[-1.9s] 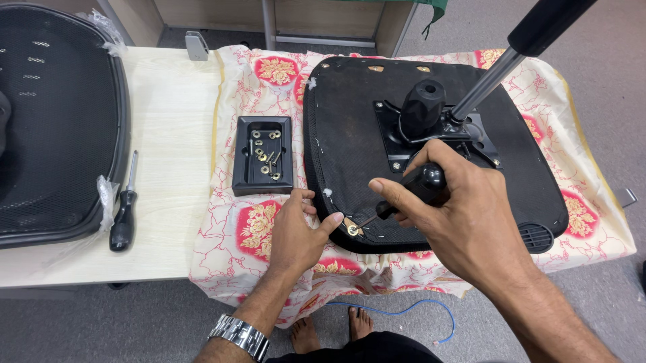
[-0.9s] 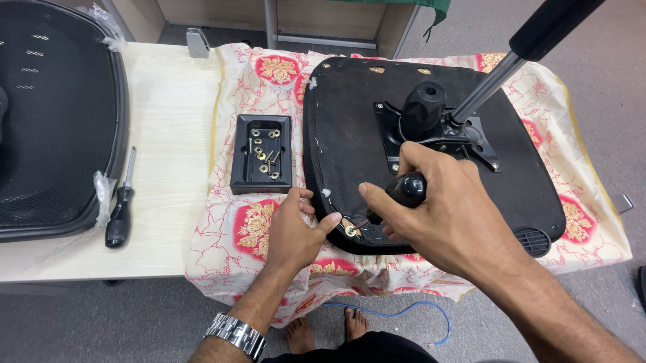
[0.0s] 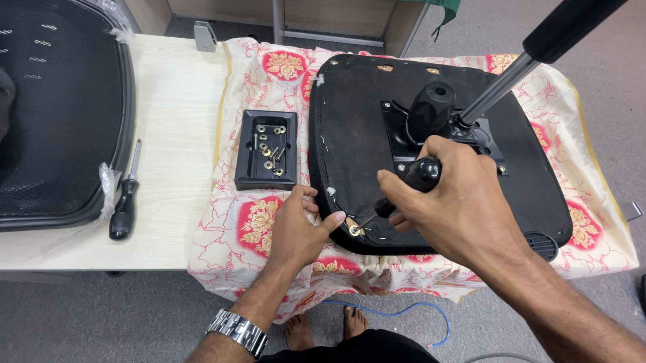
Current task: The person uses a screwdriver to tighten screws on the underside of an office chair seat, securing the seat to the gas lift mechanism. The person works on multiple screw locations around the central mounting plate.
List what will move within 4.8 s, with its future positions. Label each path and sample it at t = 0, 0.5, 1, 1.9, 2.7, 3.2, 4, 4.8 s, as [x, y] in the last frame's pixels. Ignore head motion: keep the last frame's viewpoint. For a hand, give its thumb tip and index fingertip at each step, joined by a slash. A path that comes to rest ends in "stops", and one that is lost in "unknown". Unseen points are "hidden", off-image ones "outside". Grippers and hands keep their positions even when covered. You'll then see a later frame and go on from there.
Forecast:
black-handled screwdriver: [400, 193] [399, 194] [403, 194] [415, 198] [407, 206] [401, 205] [385, 192] [409, 160]
left hand: [341, 216]/[314, 193] [342, 214]/[315, 193] [342, 214]/[315, 195] [341, 212]/[315, 193] [342, 215]/[314, 195] [343, 213]/[316, 195] [355, 223]/[348, 194] [420, 154]/[394, 82]
right hand: [380, 171]/[411, 188] [379, 178]/[412, 187] [382, 179]/[413, 187] [386, 216]/[424, 209] [387, 225]/[380, 197] [415, 222]/[405, 213] [403, 204]/[389, 208] [398, 168]/[398, 101]

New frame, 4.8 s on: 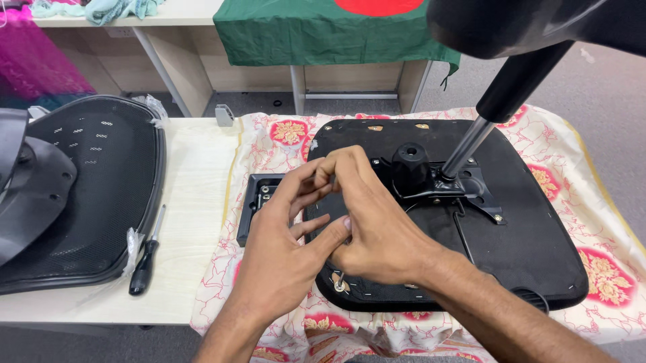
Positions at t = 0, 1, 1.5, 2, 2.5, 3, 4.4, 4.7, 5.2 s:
black-handled screwdriver: [341, 227] [373, 252] [353, 256] [360, 258] [370, 253] [385, 248] [348, 274] [349, 267] [355, 256]
left hand: [349, 222]/[328, 161] [388, 245]/[374, 232] [371, 226]/[335, 238] [371, 194]/[374, 242] [372, 210]/[385, 228] [408, 213]/[393, 220] [352, 229]/[340, 256] [348, 217]/[364, 241] [352, 220]/[350, 233]
right hand: [333, 234]/[322, 180] [432, 269]/[459, 217] [458, 277]/[478, 222] [467, 277]/[477, 249] [467, 276]/[476, 250] [465, 278]/[477, 253] [464, 280]/[481, 255] stops

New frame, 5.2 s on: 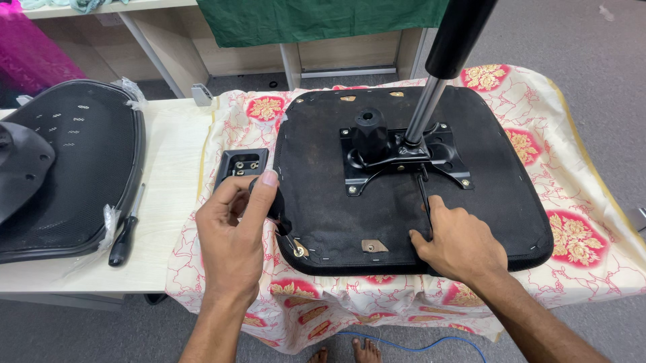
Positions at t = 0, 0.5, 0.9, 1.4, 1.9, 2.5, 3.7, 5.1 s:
black-handled screwdriver: [277, 213] [257, 224] [266, 201] [266, 217] [259, 207] [265, 213] [273, 204] [276, 209]
left hand: [269, 178]/[274, 192] [257, 181]/[262, 184] [237, 167]/[271, 172] [277, 179]/[248, 185] [226, 163]/[259, 171] [270, 167]/[280, 182] [254, 156]/[286, 182] [260, 167]/[281, 182]

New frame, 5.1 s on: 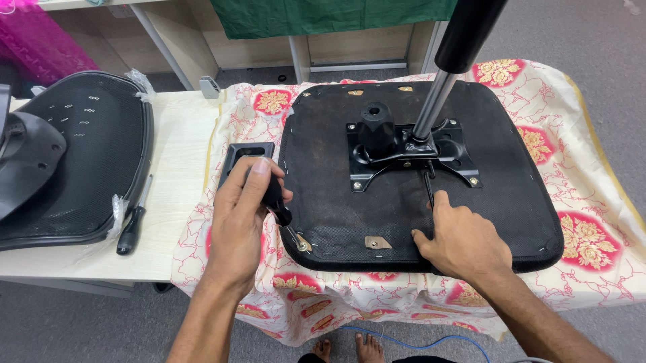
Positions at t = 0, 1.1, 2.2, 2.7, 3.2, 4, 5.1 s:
black-handled screwdriver: [277, 205] [281, 202] [274, 200] [292, 192] [276, 203] [292, 199] [287, 207]
left hand: [261, 162]/[283, 177] [265, 167]/[279, 174] [245, 152]/[274, 178] [275, 145]/[302, 170] [304, 175]/[281, 189] [304, 170]/[281, 183] [305, 169]/[271, 189]

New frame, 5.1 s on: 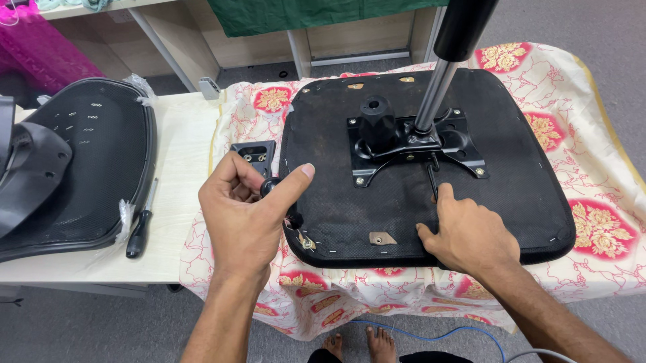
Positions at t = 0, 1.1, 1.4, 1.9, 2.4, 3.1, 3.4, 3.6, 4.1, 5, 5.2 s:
black-handled screwdriver: [286, 208] [270, 212] [272, 205] [281, 201] [288, 200] [278, 205] [288, 196] [293, 200] [316, 202] [344, 194] [338, 193]
left hand: [302, 169]/[268, 190] [246, 168]/[274, 188] [237, 161]/[272, 172] [255, 156]/[285, 173] [273, 154]/[297, 176] [288, 154]/[291, 181] [269, 153]/[296, 167] [293, 162]/[281, 177] [341, 184]/[319, 193] [308, 254]/[302, 239] [307, 256]/[301, 239]
right hand: [421, 229]/[444, 204] [420, 229]/[444, 204] [420, 229]/[443, 204] [419, 229]/[442, 207] [420, 228]/[443, 204] [422, 228]/[445, 206] [422, 228]/[445, 204] [421, 228]/[444, 203] [392, 210]/[414, 164] [339, 189]/[349, 167] [329, 189]/[342, 164]

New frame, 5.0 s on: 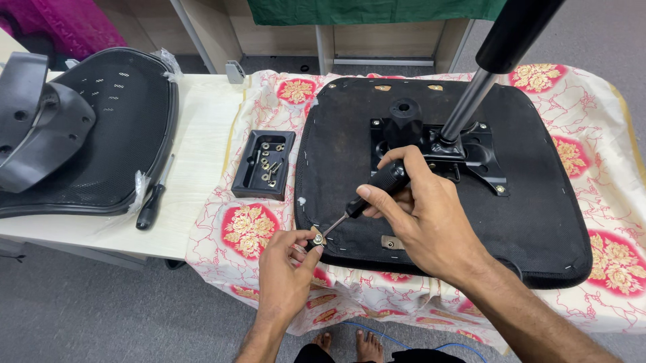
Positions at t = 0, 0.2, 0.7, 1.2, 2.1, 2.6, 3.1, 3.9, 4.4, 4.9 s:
black-handled screwdriver: [369, 196] [363, 194] [356, 192] [353, 191] [340, 190] [353, 201] [332, 190] [317, 182] [319, 185] [323, 180]
right hand: [366, 189]/[378, 169] [355, 188]/[371, 165] [348, 190]/[362, 168] [346, 194]/[356, 164] [329, 181]/[345, 144] [337, 186]/[331, 191] [331, 198]/[315, 170] [312, 170]/[306, 150] [301, 165]/[313, 153] [311, 157]/[313, 156]

